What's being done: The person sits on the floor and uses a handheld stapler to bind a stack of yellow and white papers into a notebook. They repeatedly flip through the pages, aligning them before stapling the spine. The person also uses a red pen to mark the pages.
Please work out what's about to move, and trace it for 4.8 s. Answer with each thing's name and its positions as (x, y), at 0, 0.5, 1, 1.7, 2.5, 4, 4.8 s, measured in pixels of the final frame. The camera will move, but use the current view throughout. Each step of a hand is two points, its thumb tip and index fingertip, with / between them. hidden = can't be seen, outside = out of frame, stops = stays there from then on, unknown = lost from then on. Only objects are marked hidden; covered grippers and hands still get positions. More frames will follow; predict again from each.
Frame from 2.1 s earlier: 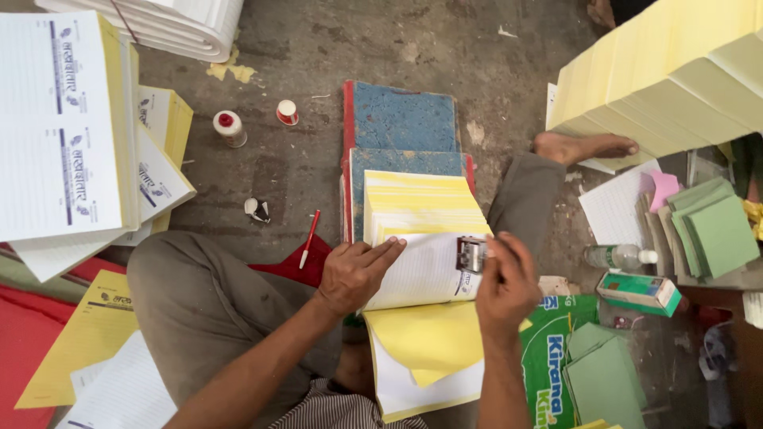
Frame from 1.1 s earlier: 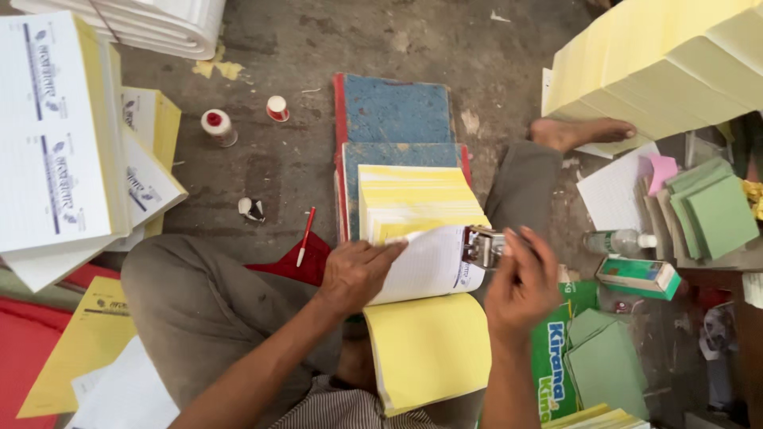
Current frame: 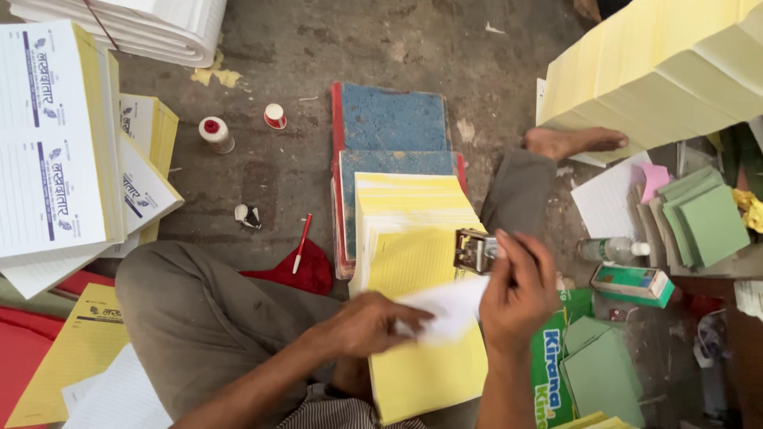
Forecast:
metal hand stamp with dark knob: (477, 251) (477, 250) (472, 254) (471, 258) (487, 266) (527, 262) (483, 244)
left hand: (408, 342)/(426, 320) (406, 329)/(424, 308) (409, 342)/(428, 315) (377, 263)/(395, 247) (406, 314)/(418, 304) (392, 393)/(405, 383) (378, 263)/(394, 244)
right hand: (505, 259)/(504, 247) (503, 254)/(503, 241) (495, 255)/(494, 240) (491, 256)/(487, 241) (517, 264)/(515, 249) (561, 262)/(568, 254) (504, 240)/(506, 228)

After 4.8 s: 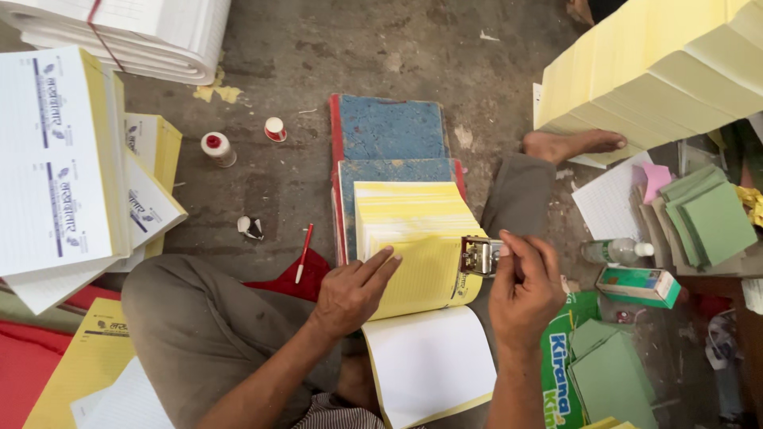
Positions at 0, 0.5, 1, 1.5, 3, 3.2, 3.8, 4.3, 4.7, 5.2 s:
metal hand stamp with dark knob: (482, 256) (523, 245) (497, 217) (486, 215) stops
red pen: (304, 253) (304, 253) (304, 253) (304, 253) (289, 240) (385, 303) (513, 279) (478, 275) (482, 268) (480, 266)
stack of yellow and white printed pages: (418, 263) (420, 268) (420, 239) stops
left hand: (380, 275)/(396, 257) (381, 284)/(395, 266) (375, 348)/(376, 332) (337, 293)/(337, 277) (287, 266)/(270, 237) (352, 326)/(341, 273) (379, 294)/(384, 272) (362, 260)/(368, 237) (354, 263)/(365, 241) (351, 265)/(366, 242)
right hand: (506, 251)/(508, 239) (548, 246)/(551, 237) (502, 221)/(499, 209) (420, 287)/(406, 279) (310, 350)/(307, 330) (355, 304)/(348, 308) (474, 264)/(474, 256) (438, 264)/(448, 263) (439, 260)/(449, 259) (438, 258)/(449, 256)

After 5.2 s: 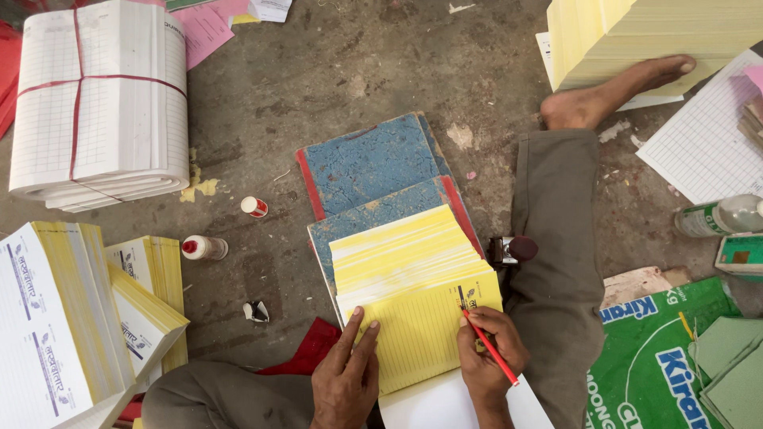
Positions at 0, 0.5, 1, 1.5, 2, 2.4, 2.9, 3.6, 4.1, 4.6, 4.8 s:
red pen: (490, 347) (490, 345) (488, 346) (553, 395) (496, 344) (494, 344) (495, 344) (519, 353) (444, 396) (425, 410) (416, 404)
stack of yellow and white printed pages: (418, 309) (418, 309) (418, 309) (415, 301) (419, 305) (419, 305) (419, 305) (419, 305) (435, 309) (443, 295) (455, 284)
left hand: (369, 351)/(373, 324) (369, 353)/(374, 325) (369, 353)/(374, 325) (400, 395)/(414, 377) (413, 419)/(423, 402) (426, 418)/(436, 402) (426, 416)/(435, 399) (422, 410)/(429, 383) (380, 381)/(378, 340) (371, 413)/(377, 367) (374, 416)/(383, 364)
right hand: (466, 320)/(475, 317) (466, 319)/(474, 316) (465, 320)/(472, 317) (510, 358)/(531, 359) (472, 322)/(476, 318) (471, 323)/(475, 317) (473, 321)/(478, 316) (478, 329)/(489, 326) (418, 386)/(422, 375) (403, 402)/(402, 391) (392, 399)/(395, 391)

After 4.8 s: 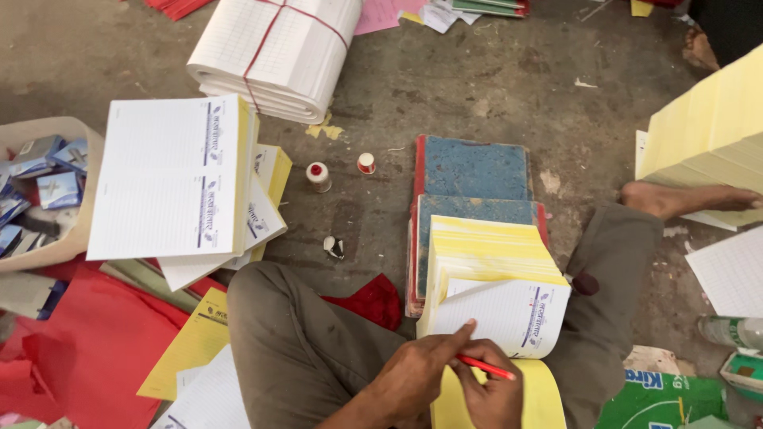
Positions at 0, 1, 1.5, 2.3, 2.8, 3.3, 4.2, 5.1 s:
red pen: (483, 366) hidden hidden hidden hidden hidden hidden (394, 271)
left hand: (434, 365)/(466, 323) (423, 200)/(419, 188) (433, 197)/(423, 188) (437, 209)/(429, 218) (437, 213)/(425, 217) (435, 216)/(425, 218) (436, 219)/(433, 230) (449, 309)/(425, 280)
right hand: (449, 359)/(455, 354) (580, 290)/(550, 293) (559, 295)/(536, 299) (550, 299)/(532, 300) (552, 303)/(535, 304) (549, 306)/(534, 307) (549, 312)/(533, 314) (592, 290)/(541, 277)

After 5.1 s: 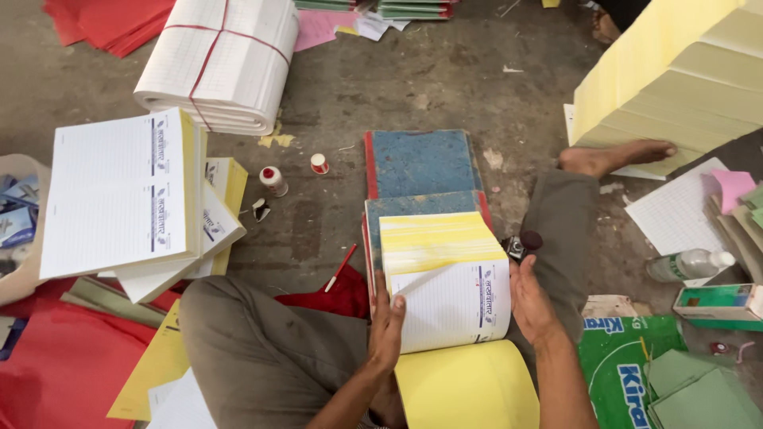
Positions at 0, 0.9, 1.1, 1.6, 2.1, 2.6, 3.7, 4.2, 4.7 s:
metal hand stamp with dark knob: (521, 244) (521, 244) (521, 244) (521, 244) (525, 241) (489, 286) (491, 281) (496, 270) (480, 282)
left hand: (399, 297)/(378, 274) (397, 292)/(372, 254) (396, 297)/(379, 259) (412, 308)/(416, 289) (402, 303)/(418, 284) (400, 306)/(412, 288) (442, 419)/(461, 406) (404, 299)/(417, 277) (408, 295)/(417, 277)
right hand: (528, 256)/(485, 254) (422, 322)/(441, 279) (417, 327)/(431, 287) (542, 255)/(563, 231) (535, 237)/(540, 227) (519, 289)/(523, 279) (513, 276)/(514, 265) (527, 265)/(527, 254) (499, 275)/(499, 265)

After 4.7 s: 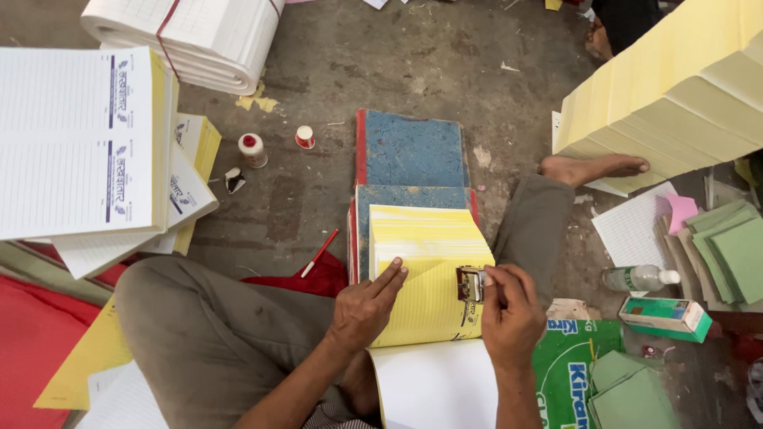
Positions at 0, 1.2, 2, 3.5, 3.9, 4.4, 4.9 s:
metal hand stamp with dark knob: (475, 284) (474, 271) (486, 274) (462, 270) stops
left hand: (389, 286)/(401, 269) (391, 290)/(408, 271) (395, 295)/(408, 275) (393, 290)/(407, 272) (414, 332)/(425, 309) (409, 320)/(417, 300) (408, 312)/(414, 290)
right hand: (491, 277)/(492, 267) (491, 266)/(492, 252) (515, 266)/(517, 254) (485, 262)/(483, 248) (496, 264)/(495, 247) (492, 269)/(489, 253) (489, 265)/(484, 251)

